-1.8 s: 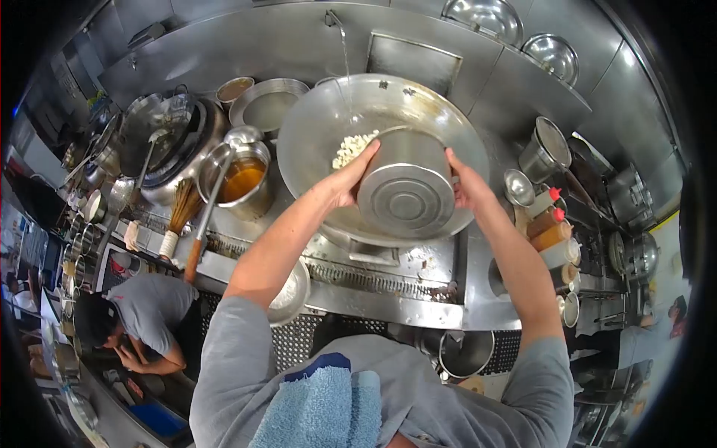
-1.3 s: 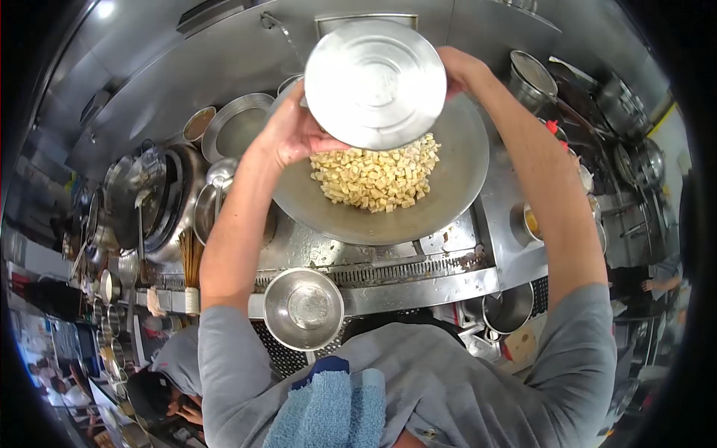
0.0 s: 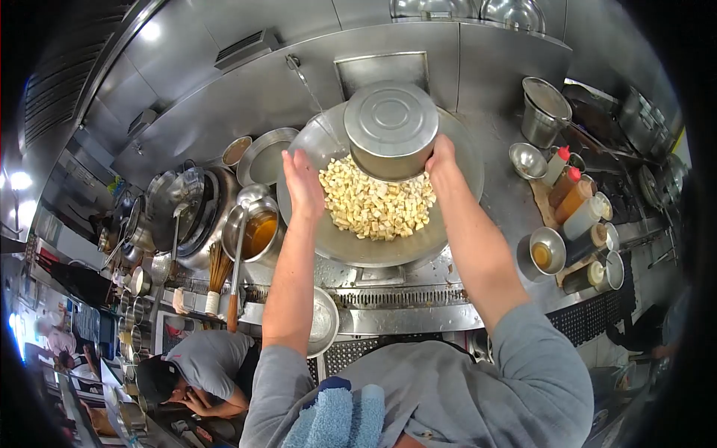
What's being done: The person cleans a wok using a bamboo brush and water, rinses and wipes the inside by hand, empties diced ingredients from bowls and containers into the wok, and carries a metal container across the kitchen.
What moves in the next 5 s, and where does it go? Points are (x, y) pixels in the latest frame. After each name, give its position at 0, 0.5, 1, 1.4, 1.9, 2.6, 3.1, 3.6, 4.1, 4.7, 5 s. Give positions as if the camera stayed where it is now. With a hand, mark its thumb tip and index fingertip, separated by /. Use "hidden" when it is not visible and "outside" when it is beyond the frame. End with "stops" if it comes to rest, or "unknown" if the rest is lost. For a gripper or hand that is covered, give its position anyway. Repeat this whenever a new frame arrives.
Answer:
deep stainless steel pot: (391, 130) (391, 118) (356, 143) (344, 178) (334, 189) (337, 177) (335, 174) (276, 187) (259, 347) (294, 318) (295, 316)
left hand: (285, 151)/(298, 148) (286, 148)/(296, 142) (281, 170)/(291, 165) (300, 201)/(289, 207) (304, 200)/(298, 206) (309, 188)/(303, 196) (307, 185)/(303, 193) (235, 215)/(231, 224) (245, 381)/(239, 382) (277, 339)/(271, 343) (276, 339)/(274, 340)
right hand: (435, 125)/(424, 124) (426, 122)/(417, 119) (394, 126)/(411, 143) (361, 239)/(387, 227) (359, 172)/(356, 169) (344, 190)/(342, 185) (360, 183)/(362, 182) (410, 165)/(402, 163) (400, 231)/(396, 227) (446, 314)/(447, 311) (449, 336)/(453, 333)

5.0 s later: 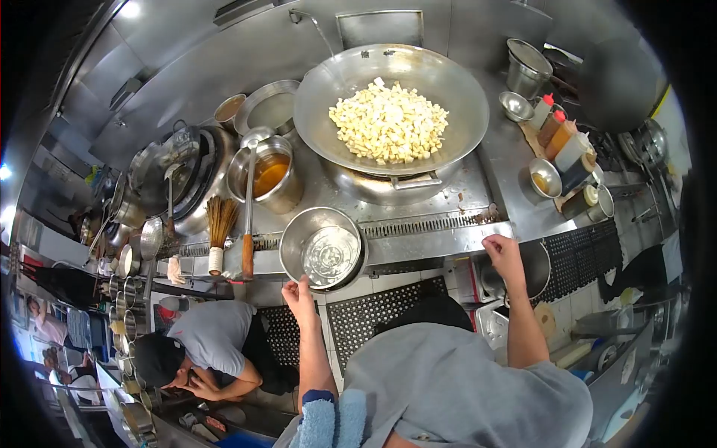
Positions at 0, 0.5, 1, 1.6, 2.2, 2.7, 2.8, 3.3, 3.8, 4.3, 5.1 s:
deep stainless steel pot: (320, 248) (321, 250) (317, 254) (320, 253) (322, 251) (322, 254) (322, 256) (311, 306) outside outside outside
shallow stainless steel bowl: (358, 256) (364, 246) (368, 234) (365, 235) (365, 240) (366, 242) (367, 243) (362, 375) outside outside outside
left hand: (302, 277)/(298, 281) (297, 279)/(297, 280) (287, 285)/(292, 284) (284, 288)/(285, 287) (302, 287)/(299, 284) (319, 286)/(316, 281) (319, 285)/(317, 280) (318, 344)/(315, 335) outside outside outside
right hand: (483, 243)/(485, 241) (433, 244)/(432, 240) (445, 200)/(446, 194) (403, 186)/(407, 174) (403, 194)/(409, 183) (403, 196)/(409, 184) (404, 198)/(408, 183) (350, 237)/(339, 231) (281, 359)/(279, 359) (259, 396)/(259, 395) outside

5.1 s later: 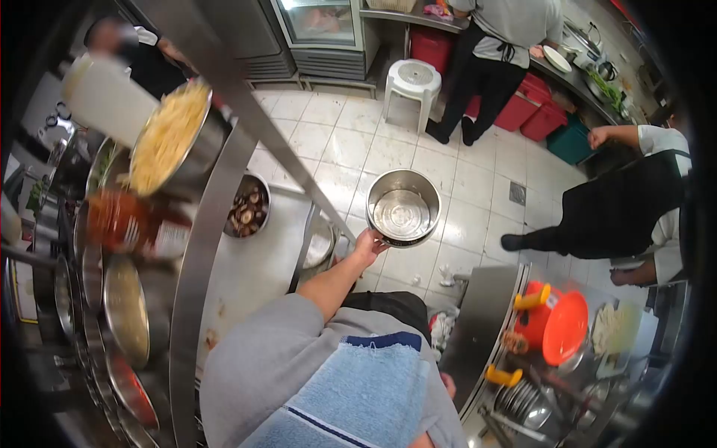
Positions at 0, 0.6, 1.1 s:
deep stainless steel pot: (402, 206) (360, 100) (324, 77)
shallow stainless steel bowl: (406, 243) (376, 126) (344, 87)
left hand: (380, 235)/(380, 229) (351, 123)/(355, 122) (325, 92)/(325, 92)
right hand: (441, 375)/(444, 370) (480, 102)/(481, 107) (412, 63)/(410, 62)

